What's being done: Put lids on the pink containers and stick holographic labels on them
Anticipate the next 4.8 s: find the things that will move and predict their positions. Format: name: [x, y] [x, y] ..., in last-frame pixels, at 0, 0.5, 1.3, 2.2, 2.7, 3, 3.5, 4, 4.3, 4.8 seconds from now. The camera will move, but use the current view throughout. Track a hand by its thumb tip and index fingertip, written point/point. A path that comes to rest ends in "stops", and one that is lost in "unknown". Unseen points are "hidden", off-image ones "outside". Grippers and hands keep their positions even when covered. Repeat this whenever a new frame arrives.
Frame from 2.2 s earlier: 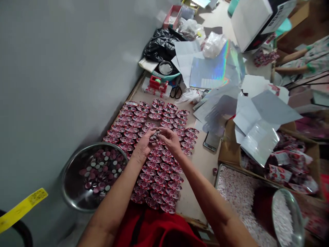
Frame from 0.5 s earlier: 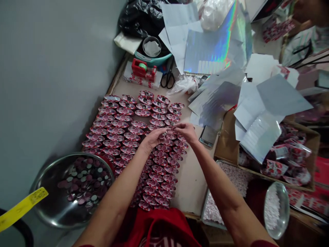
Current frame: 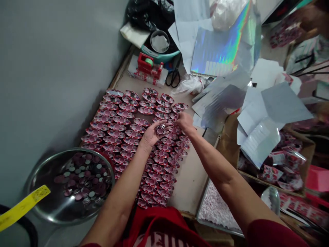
handful of small round pink lids: [160, 129] [158, 132] [150, 120] [148, 127] [144, 121] [144, 120] [140, 127] [110, 115] [105, 110] [102, 123]
left hand: [159, 122]/[166, 120] [150, 123]/[165, 125] [137, 111]/[151, 108] [148, 121]/[149, 118] [143, 115]/[145, 114] [142, 114]/[145, 112] [144, 124]/[147, 115] [115, 113]/[115, 108] [108, 109]/[109, 101] [106, 121]/[109, 110]
right hand: [175, 124]/[177, 120] [158, 133]/[158, 131] [164, 110]/[166, 107] [157, 124]/[158, 125] [164, 115]/[164, 115] [164, 115]/[166, 113] [146, 119]/[142, 120] [133, 102]/[132, 102] [133, 104]/[135, 100] [100, 125]/[106, 121]

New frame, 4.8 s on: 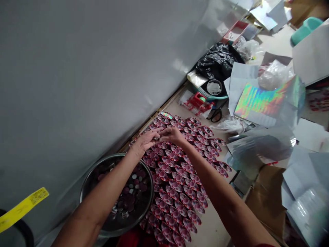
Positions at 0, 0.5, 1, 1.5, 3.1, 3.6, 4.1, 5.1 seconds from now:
handful of small round pink lids: [156, 138] [147, 127] [149, 132] [166, 130] [180, 127] [184, 130] [188, 134] hidden
left hand: [160, 137]/[164, 128] [149, 124]/[150, 119] [152, 132]/[155, 122] [169, 127]/[170, 122] [185, 123]/[185, 121] [187, 127]/[187, 126] [192, 126]/[193, 127] [198, 137]/[197, 133]
right hand: [158, 140]/[159, 137] [165, 118]/[163, 117] [163, 121]/[163, 120] [182, 120]/[181, 120] [195, 122]/[197, 118] [192, 125]/[190, 124] [196, 128]/[193, 127] [202, 136]/[199, 134]

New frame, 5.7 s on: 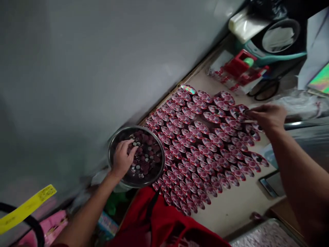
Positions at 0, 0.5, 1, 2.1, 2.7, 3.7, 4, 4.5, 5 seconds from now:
handful of small round pink lids: hidden [137, 141] hidden [223, 138] [218, 128] [212, 129] [209, 124] [204, 126] [231, 143]
left hand: [138, 145]/[136, 140] [146, 140]/[144, 141] unknown
right hand: [249, 109]/[253, 113] [256, 111]/[257, 110] [248, 113]/[255, 110] [256, 120]/[249, 116] [238, 116]/[236, 113] [219, 124]/[214, 122] [223, 119]/[221, 117] [221, 111]/[223, 105] [242, 137]/[236, 133]

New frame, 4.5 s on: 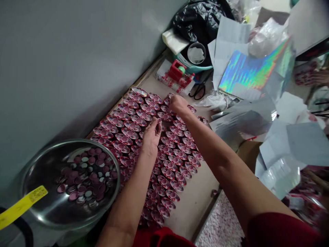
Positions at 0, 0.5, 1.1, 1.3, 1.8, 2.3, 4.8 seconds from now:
handful of small round pink lids: [157, 126] [180, 137] [190, 132] [190, 135] [198, 136] hidden hidden
left hand: [158, 119]/[157, 120] [186, 126]/[182, 129] [192, 131]/[197, 125] [195, 137]/[196, 130] [201, 142]/[203, 132] [194, 130]/[190, 127] unknown
right hand: [170, 111]/[171, 106] [187, 130]/[182, 128] [202, 121]/[204, 116] [202, 121]/[203, 119] [207, 138]/[203, 132] [198, 126]/[199, 123] [212, 145]/[213, 146]

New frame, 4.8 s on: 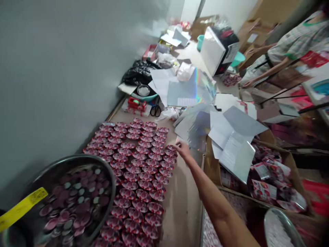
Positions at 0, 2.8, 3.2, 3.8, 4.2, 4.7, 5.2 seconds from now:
holographic label sheet: [182, 93] hidden [172, 167] [135, 225] [122, 231] [110, 237] [117, 224]

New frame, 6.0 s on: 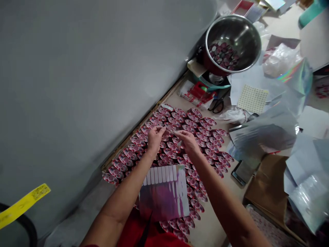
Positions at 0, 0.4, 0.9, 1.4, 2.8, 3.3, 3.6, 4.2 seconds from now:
holographic label strip: [171, 132] [163, 113] stops
left hand: [166, 126]/[163, 129] [159, 109]/[159, 111] [159, 109]/[160, 110] [158, 115]/[159, 122] [156, 112]/[155, 111] [174, 173]/[175, 165] [177, 166]/[176, 167] [173, 170]/[172, 171]
right hand: [174, 132]/[176, 135] [168, 114]/[168, 117] [168, 115]/[168, 116] [172, 111]/[176, 114] [164, 115]/[168, 114] [187, 161]/[185, 160] [183, 168]/[178, 162] [182, 181]/[180, 172]

